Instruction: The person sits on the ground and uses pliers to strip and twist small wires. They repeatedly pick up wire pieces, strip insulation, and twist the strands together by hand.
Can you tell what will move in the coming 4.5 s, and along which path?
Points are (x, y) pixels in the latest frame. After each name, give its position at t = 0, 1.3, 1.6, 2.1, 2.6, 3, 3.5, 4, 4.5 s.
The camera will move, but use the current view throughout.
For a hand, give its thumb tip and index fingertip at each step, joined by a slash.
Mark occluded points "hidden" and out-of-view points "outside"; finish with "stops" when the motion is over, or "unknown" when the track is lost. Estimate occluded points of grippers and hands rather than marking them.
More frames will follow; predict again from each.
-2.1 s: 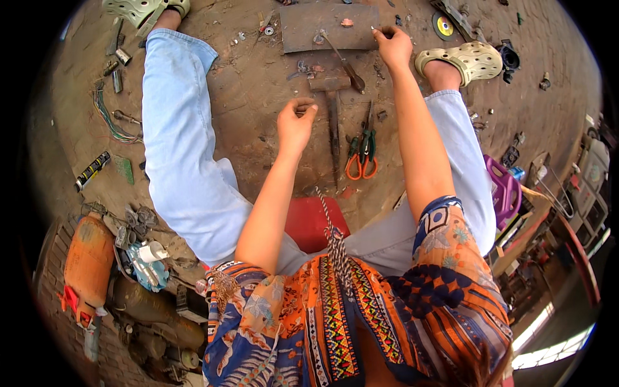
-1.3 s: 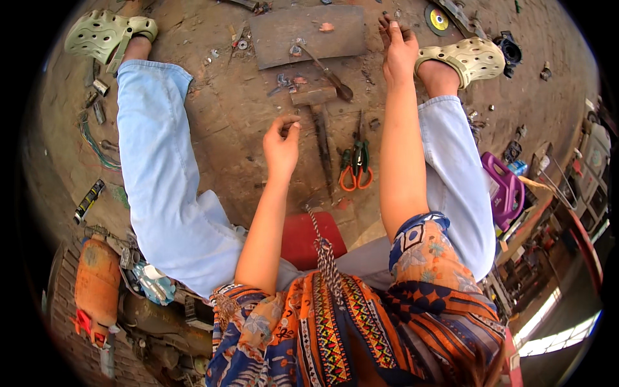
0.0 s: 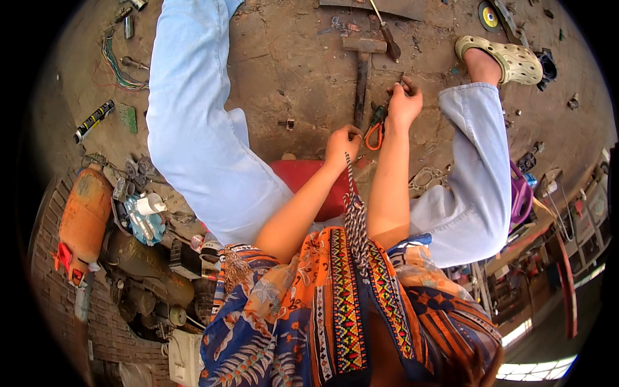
thin copper wire: hidden hidden hidden (348, 214) (371, 257) (378, 281) (378, 288) (377, 299) (374, 312)
left hand: (357, 135)/(357, 132) (267, 124)/(269, 125) (304, 133)/(305, 134) (345, 219)/(349, 218) (356, 267)/(353, 258) (368, 289)/(370, 279) (365, 285)/(364, 280) (366, 308)/(369, 299) (363, 314)/(368, 312)
right hand: (395, 80)/(404, 78) (362, 108)/(362, 107) (341, 112)/(337, 111) (356, 215)/(347, 191) (406, 258)/(403, 241) (401, 283)/(396, 265) (406, 298)/(402, 282) (397, 300)/(394, 283) (393, 316)/(390, 306)

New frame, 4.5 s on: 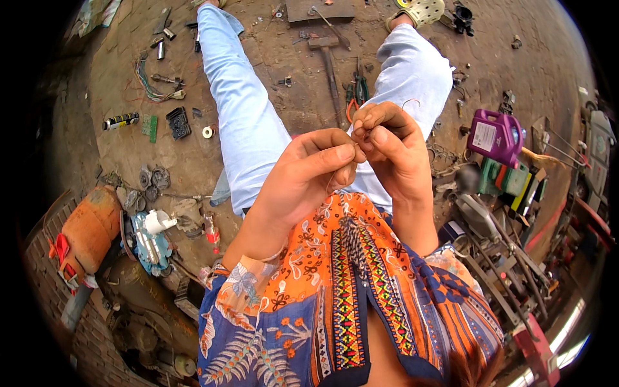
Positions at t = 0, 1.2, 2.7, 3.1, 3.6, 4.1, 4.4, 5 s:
thin copper wire: (358, 142) (355, 137) (350, 132) (355, 121) (362, 132) (346, 128) stops
left hand: (345, 146)/(355, 159) (344, 147)/(350, 146) (335, 145)/(345, 148) (335, 142)/(338, 140) (343, 145)/(346, 132) (337, 140)/(333, 131) stops
right hand: (379, 134)/(369, 124) (362, 133)/(361, 125) (359, 126)/(357, 116) (386, 113)/(385, 102) (375, 130)/(373, 120) (355, 133)/(354, 122) stops

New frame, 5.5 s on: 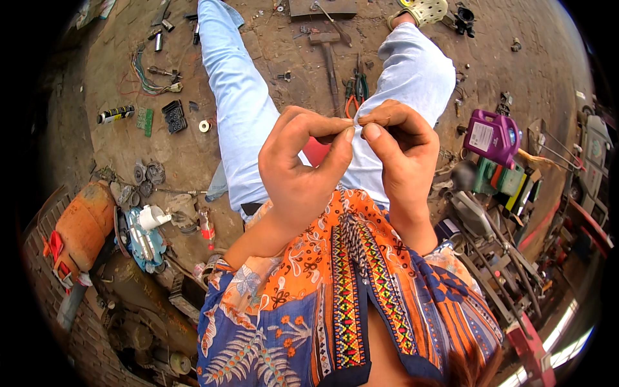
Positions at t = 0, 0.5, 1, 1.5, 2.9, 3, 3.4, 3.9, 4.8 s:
thin copper wire: (356, 124) (358, 125) (364, 134) (355, 124) (357, 124) (359, 122) (356, 121) (356, 127) (352, 117)

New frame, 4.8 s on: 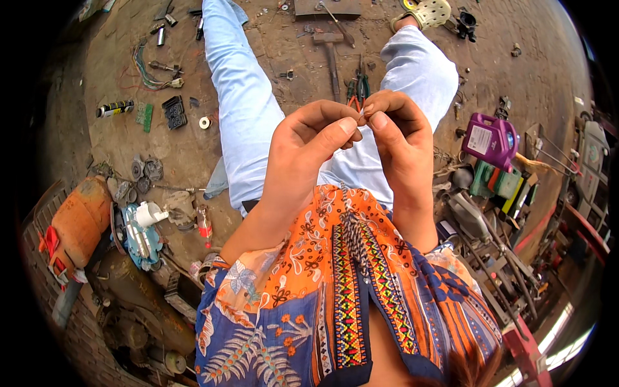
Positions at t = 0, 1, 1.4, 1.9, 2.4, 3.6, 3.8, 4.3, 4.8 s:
thin copper wire: (362, 116) (372, 154) (373, 144) (376, 144) (369, 138) (361, 127) (366, 128) stops
left hand: (351, 123)/(355, 118) (357, 153)/(358, 151) (358, 151)/(355, 138) (361, 149)/(362, 139) (352, 143)/(352, 131) (344, 135)/(352, 126) (350, 139)/(359, 128) (354, 138)/(358, 129) (352, 152)/(358, 130)
right hand: (375, 117)/(370, 114) (386, 154)/(380, 153) (402, 141)/(368, 139) (398, 137)/(372, 136) (383, 131)/(371, 122) (372, 131)/(371, 120) (371, 133)/(372, 123) unknown

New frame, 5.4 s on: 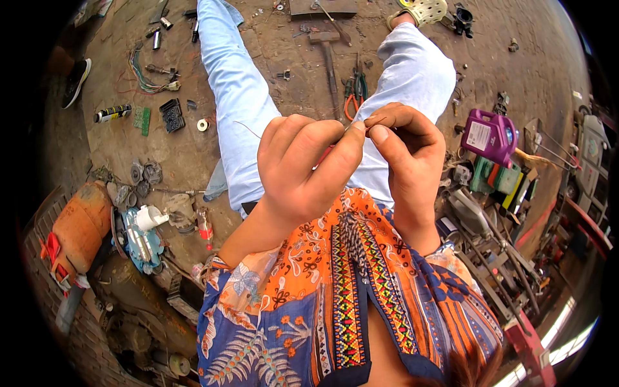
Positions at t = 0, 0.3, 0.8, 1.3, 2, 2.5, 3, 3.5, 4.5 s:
left hand: (350, 145)/(356, 124) (351, 132)/(351, 126) (354, 132)/(351, 120) (354, 133)/(352, 120) (359, 137)/(356, 123) (353, 134)/(346, 127) (351, 133)/(348, 124) (354, 139)/(350, 125) (344, 139)/(351, 122)
right hand: (374, 129)/(372, 124) (374, 126)/(372, 118) (371, 126)/(372, 118) (378, 118)/(375, 111) (389, 117)/(378, 113) (377, 125)/(371, 117) (375, 123)/(370, 114) (373, 124)/(367, 122) (368, 124)/(365, 116)

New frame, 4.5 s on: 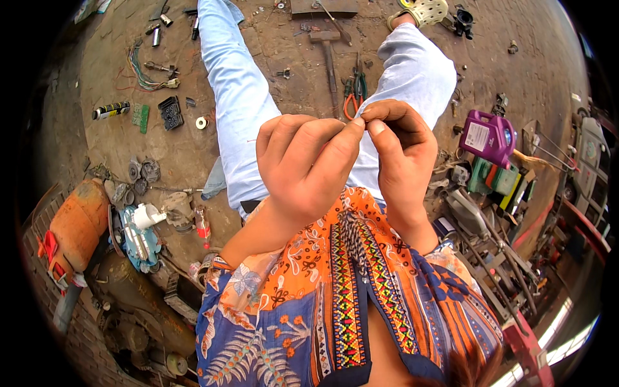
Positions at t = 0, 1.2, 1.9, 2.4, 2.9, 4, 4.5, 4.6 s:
thin copper wire: (363, 118) (362, 117) (361, 119) (380, 115) (371, 118) (389, 103) (377, 35) (372, 28)
left hand: (348, 137)/(356, 121) (349, 131)/(355, 124) (348, 130)/(352, 125) (350, 135)/(350, 121) (352, 129)/(353, 121) (344, 121)/(342, 109) (334, 81)/(326, 65) (331, 79)/(322, 63)
right hand: (371, 123)/(368, 115) (369, 121)/(367, 112) (366, 124)/(366, 116) (392, 113)/(386, 105) (384, 117)/(380, 109) (423, 92)/(411, 93) (380, 30)/(375, 34) (375, 24)/(371, 28)

